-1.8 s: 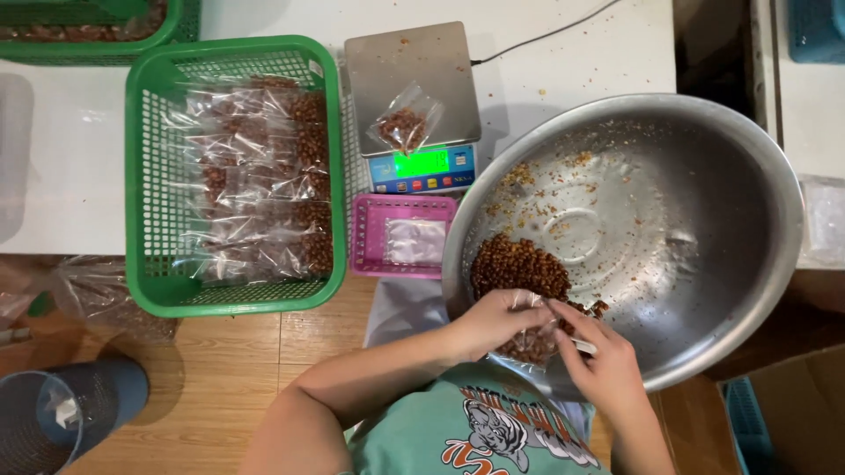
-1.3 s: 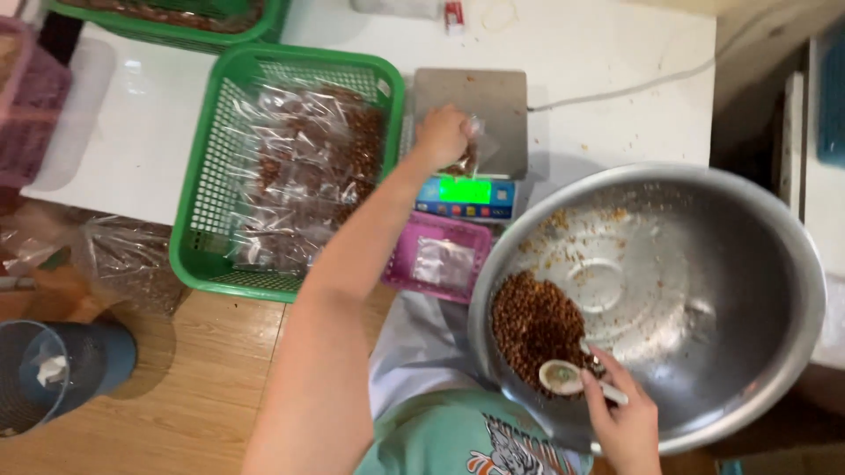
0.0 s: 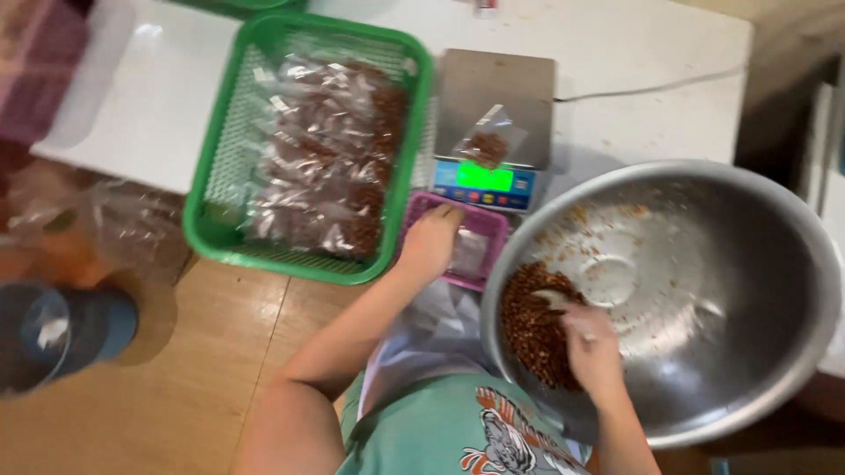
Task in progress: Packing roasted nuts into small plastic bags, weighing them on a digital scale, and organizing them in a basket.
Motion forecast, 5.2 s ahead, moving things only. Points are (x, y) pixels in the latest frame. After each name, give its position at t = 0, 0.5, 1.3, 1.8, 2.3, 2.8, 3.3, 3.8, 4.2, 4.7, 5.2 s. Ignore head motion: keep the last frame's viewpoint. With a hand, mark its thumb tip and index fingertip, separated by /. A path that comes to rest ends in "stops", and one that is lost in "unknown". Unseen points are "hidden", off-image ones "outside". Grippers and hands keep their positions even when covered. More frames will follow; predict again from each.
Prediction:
white plastic spoon: (560, 305) (614, 338) (646, 358) (607, 355) (671, 360) (638, 356) (608, 335) (578, 312) (613, 366) (600, 339) (594, 344)
small clear bag of nuts: (488, 142) (488, 142) (488, 142) (488, 142) (488, 142) (448, 83) (315, 153) hidden hidden hidden hidden
small clear bag of nuts: hidden hidden (587, 344) (575, 352) (549, 197) (497, 132) stops
left hand: (448, 234)/(458, 225) (439, 233)/(451, 220) (573, 334)/(568, 329) (583, 361)/(593, 342) (567, 174)/(556, 197) (437, 76)/(446, 68) (316, 169)/(309, 153) (456, 237)/(467, 228) (455, 247)/(451, 220) (457, 216)/(469, 209) (445, 203)/(452, 209)
right hand: (573, 321)/(565, 318) (625, 353)/(620, 352) (671, 358)/(655, 353) (612, 370)/(601, 358) (691, 380)/(686, 364) (661, 367)/(655, 356) (621, 344)/(622, 331) (588, 325)/(582, 316) (629, 368)/(622, 363) (622, 345)/(611, 339) (590, 339)/(577, 334)

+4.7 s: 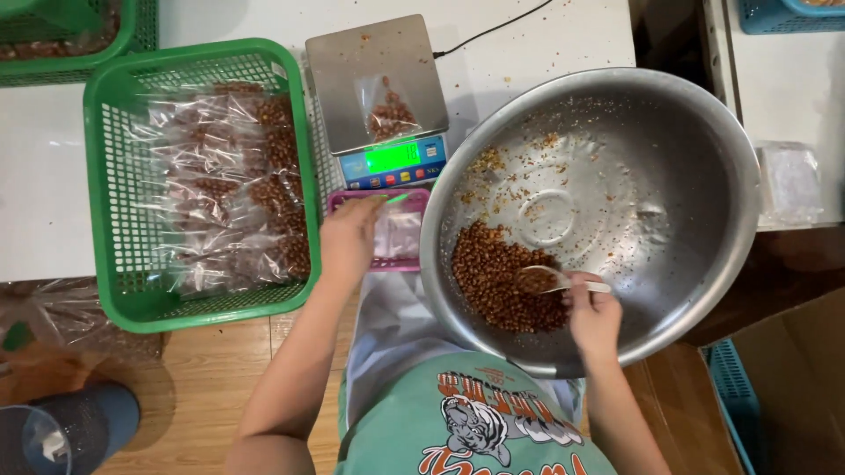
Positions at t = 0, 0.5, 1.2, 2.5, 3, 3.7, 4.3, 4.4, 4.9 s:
white plastic spoon: (558, 281) (554, 288) (628, 295) (538, 292) (539, 290) (588, 290) (572, 282) (551, 285) (525, 287)
small clear bag of nuts: (388, 110) (388, 110) (388, 110) (356, 56) (444, 166) (509, 289) (378, 119) stops
small clear bag of nuts: (396, 211) (387, 222) (530, 297) (379, 112) (379, 112) (379, 112) (391, 86) (382, 74) (375, 95)
left hand: (377, 211)/(386, 200) (348, 206)/(358, 209) (515, 292)/(507, 296) (353, 55)/(358, 36) (463, 189)/(418, 118) (516, 314)/(523, 253) (382, 87)/(384, 94) (384, 80)/(379, 55) (372, 103)/(337, 62)
right hand: (579, 280)/(568, 278) (549, 285)/(536, 283) (660, 294)/(645, 295) (547, 297)/(546, 285) (552, 289)/(550, 285) (597, 310)/(595, 305) (583, 292)/(585, 276) (565, 289)/(565, 276) (535, 287)/(531, 280)

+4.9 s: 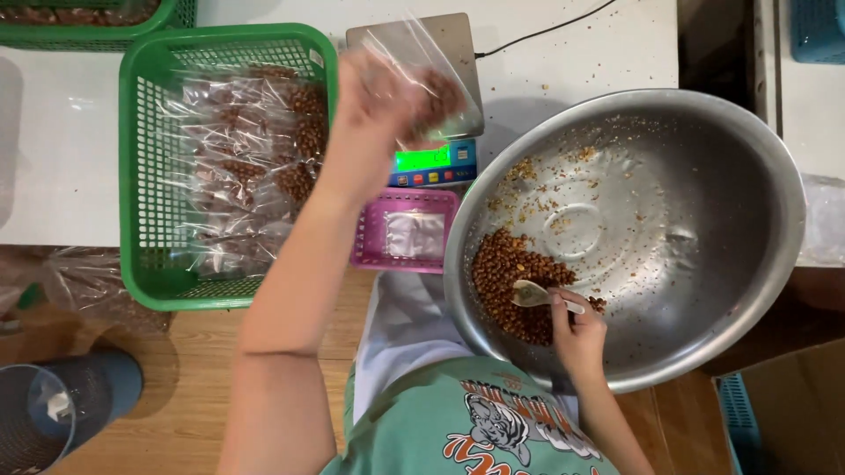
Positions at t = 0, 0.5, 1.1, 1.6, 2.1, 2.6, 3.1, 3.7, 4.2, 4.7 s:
white plastic spoon: (545, 297) (567, 301) (625, 305) (617, 312) (596, 308) (578, 304) (550, 261) (577, 274) (588, 314) (597, 301)
small clear bag of nuts: (421, 108) (421, 108) (421, 108) (430, 83) (277, 147) (261, 172) hidden hidden hidden hidden
small clear bag of nuts: (422, 90) (482, 247) (542, 312) (419, 106) stops
small clear bag of nuts: hidden hidden hidden hidden hidden hidden hidden hidden (407, 217) (534, 282)
left hand: (421, 99)/(388, 52) (492, 267)/(496, 216) (544, 324)/(556, 296) (425, 77)/(430, 86) (296, 150)/(294, 145) (262, 194)/(264, 177) (398, 227)/(407, 214) (399, 231)/(406, 212) (379, 208)/(386, 215) (522, 289)/(518, 285)
right hand: (556, 298)/(551, 290) (588, 301)/(578, 297) (633, 323)/(632, 313) (635, 324)/(633, 311) unknown

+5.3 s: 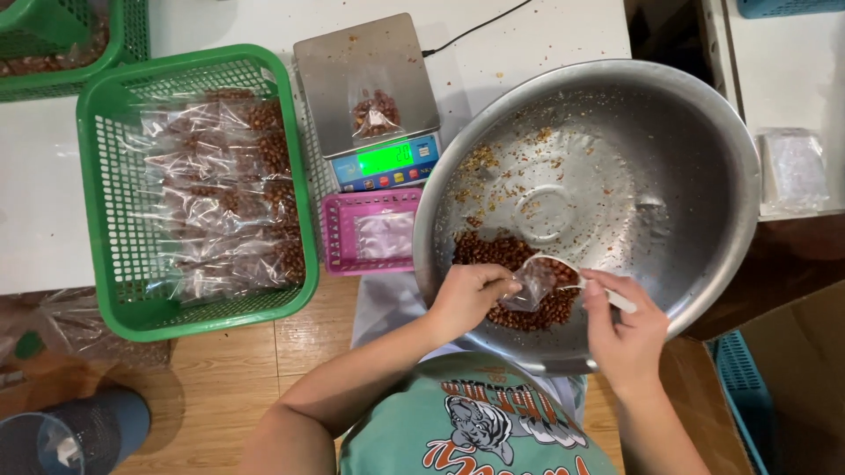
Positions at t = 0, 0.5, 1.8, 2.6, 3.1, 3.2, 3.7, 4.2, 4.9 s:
white plastic spoon: (580, 281) (607, 279) (549, 283) (594, 293) (639, 278) (621, 287) (563, 293) (556, 318) (565, 322)
small clear bag of nuts: (374, 107) (374, 107) (374, 107) (374, 107) (374, 107) (368, 97) (324, 28) (524, 280) (518, 312)
small clear bag of nuts: (528, 286) (531, 285) (511, 258) (544, 285) (464, 204) (403, 130) (374, 110) stops
left hand: (517, 280)/(517, 286) (515, 276)/(517, 286) (488, 249)/(496, 254) (524, 287)/(527, 279) (465, 197)/(472, 198) (408, 121)/(415, 124) (334, 47)/(316, 13) (534, 291)/(535, 262) (532, 304)/(539, 294)
right hand: (593, 282)/(585, 276) (632, 275)/(617, 272) (548, 280)/(536, 281) (599, 298)/(591, 292) (657, 293)/(654, 285) (636, 296)/(637, 285) (574, 304)/(571, 290) (559, 308)/(558, 291) (551, 319)/(538, 300)

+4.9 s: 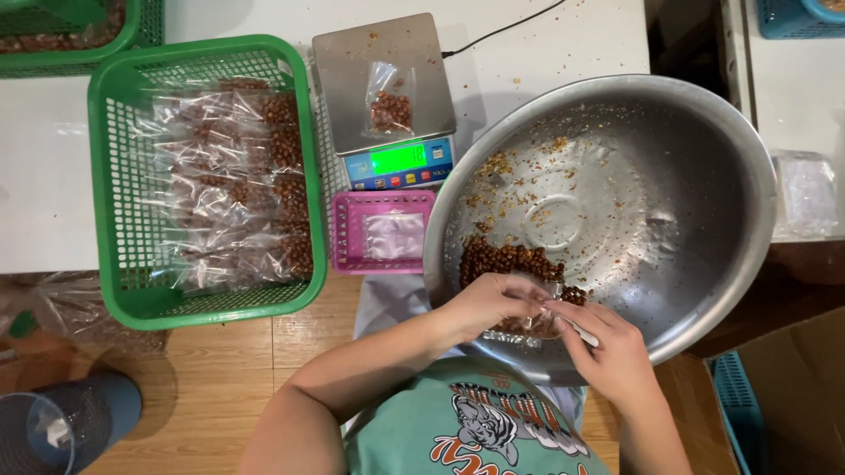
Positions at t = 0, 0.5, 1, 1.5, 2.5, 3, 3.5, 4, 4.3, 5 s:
white plastic spoon: (576, 330) (573, 326) (558, 312) (545, 305) (534, 295) (542, 251) (553, 266) (568, 293) (567, 295) (569, 313)
small clear bag of nuts: (528, 317) (520, 332) (243, 183) (238, 173) hidden hidden hidden hidden hidden hidden
small clear bag of nuts: hidden hidden hidden hidden hidden hidden hidden (416, 222) (513, 278) (541, 307)
left hand: (543, 310)/(550, 300) (536, 309)/(542, 311) (253, 196)/(258, 179) (255, 208)/(270, 188) (233, 179)/(218, 161) (385, 234)/(383, 215) (389, 225)/(395, 221) (394, 224)/(405, 231) (496, 280)/(494, 276) (547, 324)/(550, 285)
right hand: (561, 325)/(550, 306) (558, 324)/(553, 291) (566, 308)/(564, 294) (543, 300)/(547, 288) (549, 296)/(544, 288) (552, 262)/(544, 253) (565, 276)/(556, 272) (559, 293)/(554, 298) (586, 290)/(573, 287) (580, 326)/(569, 313)

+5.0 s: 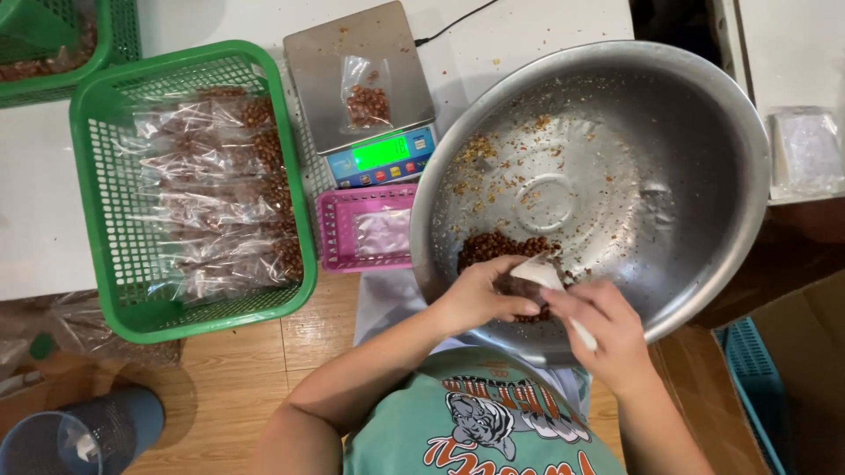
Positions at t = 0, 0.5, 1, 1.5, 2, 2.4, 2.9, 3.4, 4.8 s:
white plastic spoon: (556, 294) (607, 277) (541, 277) (532, 277) (531, 275) (538, 274) (549, 277) (599, 266) hidden
small clear bag of nuts: (366, 98) (366, 98) (321, 18) (401, 154) (421, 226) (421, 233) (449, 246) (508, 276) (357, 107)
small clear bag of nuts: (524, 290) (379, 128) (353, 100) (353, 100) (353, 100) (353, 100) (353, 100) (353, 100) (124, 255)
left hand: (535, 307)/(538, 268) (378, 102)/(399, 121) (317, 34)/(316, 24) (411, 183)/(374, 120) (438, 247)/(421, 193) (437, 259)/(412, 193) (455, 271)/(439, 211) (492, 307)/(502, 255) (168, 242)/(134, 236)
right hand: (568, 307)/(555, 294) (623, 286)/(619, 276) (551, 281)/(550, 271) (547, 277)/(541, 272) (549, 271)/(537, 270) (556, 272)/(544, 268) (572, 271)/(559, 269) (621, 277)/(613, 269) unknown

